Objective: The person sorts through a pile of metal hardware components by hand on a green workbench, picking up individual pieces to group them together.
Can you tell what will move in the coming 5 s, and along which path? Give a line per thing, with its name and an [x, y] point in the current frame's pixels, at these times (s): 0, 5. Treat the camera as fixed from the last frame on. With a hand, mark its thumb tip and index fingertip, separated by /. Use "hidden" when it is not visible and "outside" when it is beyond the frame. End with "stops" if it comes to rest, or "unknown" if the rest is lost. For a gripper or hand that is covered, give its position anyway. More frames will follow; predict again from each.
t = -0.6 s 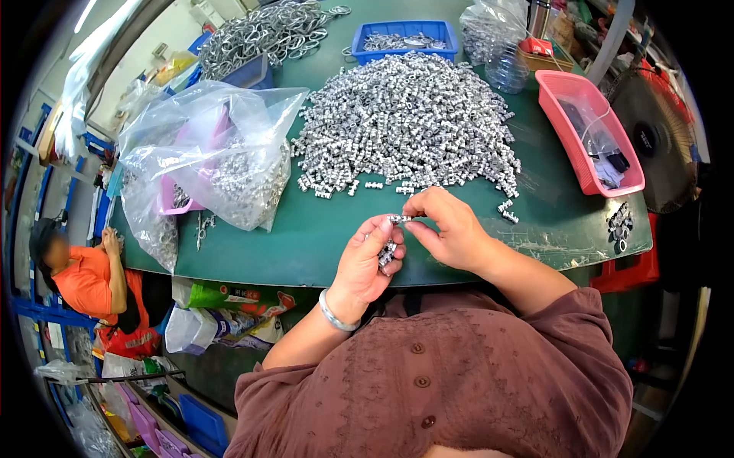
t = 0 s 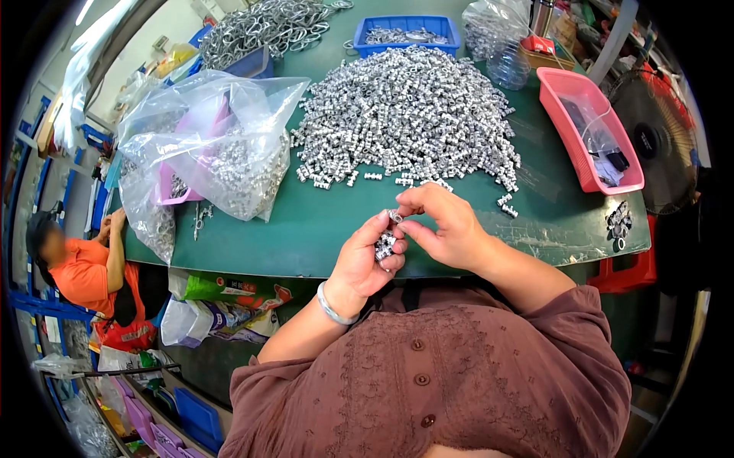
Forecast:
left hand: [381, 212]/[395, 212] [256, 134]/[252, 128]

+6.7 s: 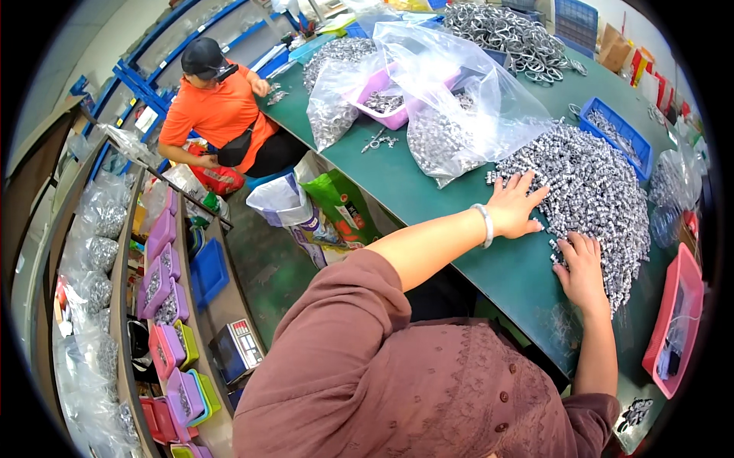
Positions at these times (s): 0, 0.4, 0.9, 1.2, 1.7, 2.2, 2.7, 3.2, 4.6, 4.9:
left hand: [538, 230]/[547, 188] [551, 228]/[555, 189] [538, 255]/[548, 235] [544, 237]/[558, 216] [521, 249]/[540, 244] [541, 267]/[546, 254] [548, 262]/[552, 256] [541, 251]/[546, 254] [544, 260]/[548, 248] [543, 247]/[548, 244]
right hand: [562, 268]/[566, 242] [563, 267]/[571, 240] [561, 277]/[565, 257] [569, 259]/[572, 242] [566, 269]/[565, 260] [561, 269]/[567, 261] [559, 270]/[566, 253] [561, 266]/[570, 244] [557, 263]/[564, 258] [555, 266]/[564, 252]

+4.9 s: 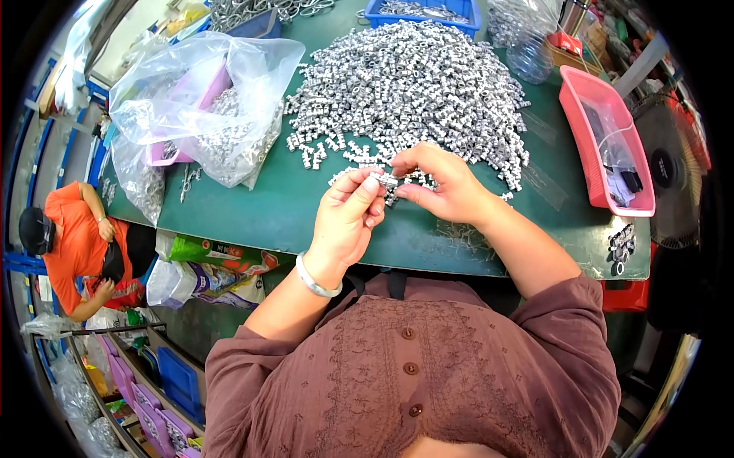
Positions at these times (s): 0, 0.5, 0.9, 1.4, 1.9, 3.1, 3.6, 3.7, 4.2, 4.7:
small silver metal fitting: [384, 180] [366, 177] [359, 178] hidden hidden hidden hidden hidden hidden hidden
small silver metal fitting: hidden hidden hidden [364, 184] [360, 192] [379, 192] [354, 196] [348, 195] [337, 201] hidden
left hand: [373, 181]/[379, 173] [357, 175]/[369, 175] [352, 175]/[364, 177] [347, 178]/[360, 182] [341, 190]/[349, 186] [350, 216]/[352, 210] [340, 190]/[350, 200] [338, 190]/[347, 200] [329, 194]/[341, 202] [331, 200]/[342, 199]
right hand: [405, 187]/[403, 169] [417, 177]/[417, 167] [418, 175]/[420, 169] [376, 191]/[379, 189] [384, 181]/[377, 182] [388, 197]/[374, 185] [385, 208]/[375, 183] [393, 205]/[387, 184] [396, 211]/[400, 205] [352, 218]/[349, 218]

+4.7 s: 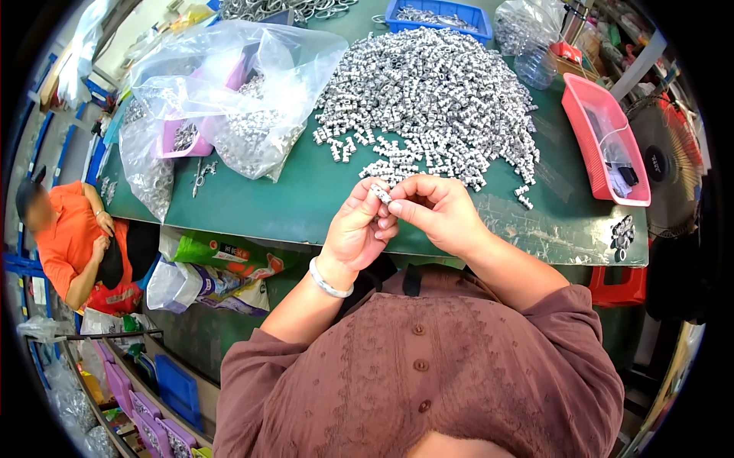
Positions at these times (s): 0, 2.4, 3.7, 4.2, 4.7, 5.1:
small silver metal fitting: [382, 195] [388, 198] [386, 200] [386, 200] [393, 200] [397, 196]

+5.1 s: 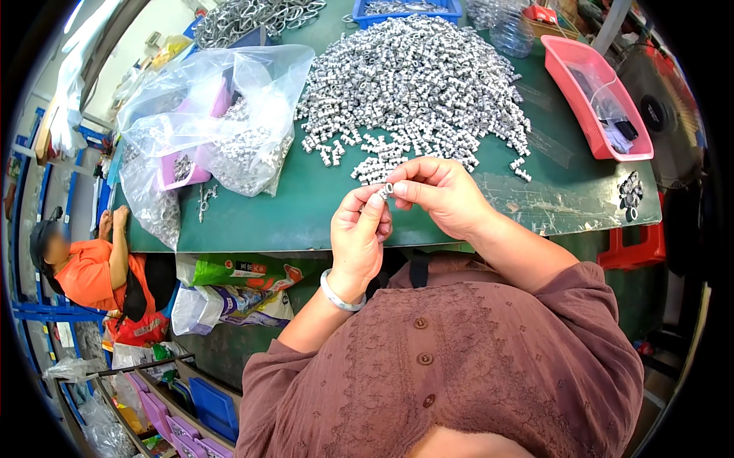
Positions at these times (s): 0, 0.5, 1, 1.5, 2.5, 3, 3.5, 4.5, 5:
small silver metal fitting: [387, 190] [388, 191] [387, 190] [381, 194] [386, 211] [389, 211] stops
left hand: [375, 195]/[382, 190] [378, 195]/[383, 189] [370, 192]/[383, 196] [364, 181]/[380, 190] [374, 190]/[391, 207] [378, 191]/[394, 205] [379, 191]/[394, 207] [385, 193]/[391, 217] [386, 193]/[392, 217]
right hand: [399, 187]/[391, 182] [401, 190]/[388, 180] [401, 188]/[390, 179] [398, 204]/[393, 197] [397, 210]/[394, 207] [399, 212]/[396, 206] [399, 210]/[395, 209] [401, 213]/[400, 216] [403, 212]/[401, 215]

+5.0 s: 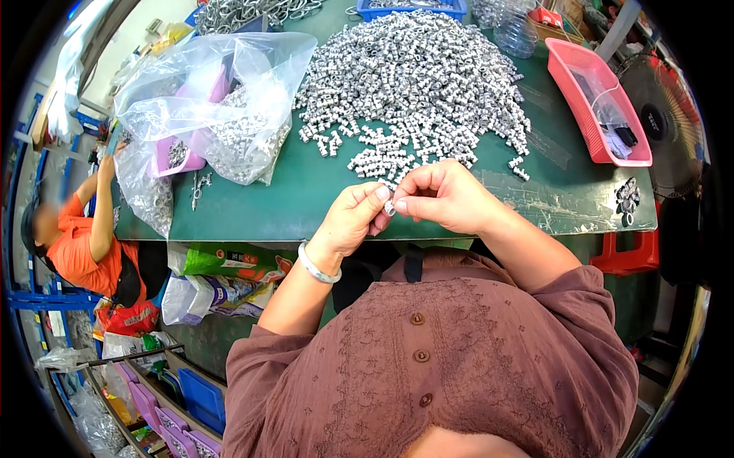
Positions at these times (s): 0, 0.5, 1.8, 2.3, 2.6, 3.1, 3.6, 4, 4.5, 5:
small silver metal fitting: [390, 207] [386, 194] [391, 191] [394, 186] [394, 185] [392, 183] [392, 186] [395, 188] [399, 187] [403, 185]
left hand: [383, 186]/[389, 210] [374, 178]/[389, 192] [376, 182]/[383, 184] [378, 186]/[381, 184] [378, 187]/[381, 183] [374, 181]/[380, 186] [374, 176]/[389, 185] [380, 177]/[395, 185] [384, 176]/[399, 184] unknown
right hand: [400, 205]/[398, 208] [403, 197]/[397, 197] [403, 202]/[398, 190] [407, 195]/[399, 177] [407, 192]/[400, 173] [406, 189]/[400, 177] [409, 190]/[403, 182] [413, 191]/[405, 188] [415, 191]/[406, 184] [417, 190]/[408, 179]

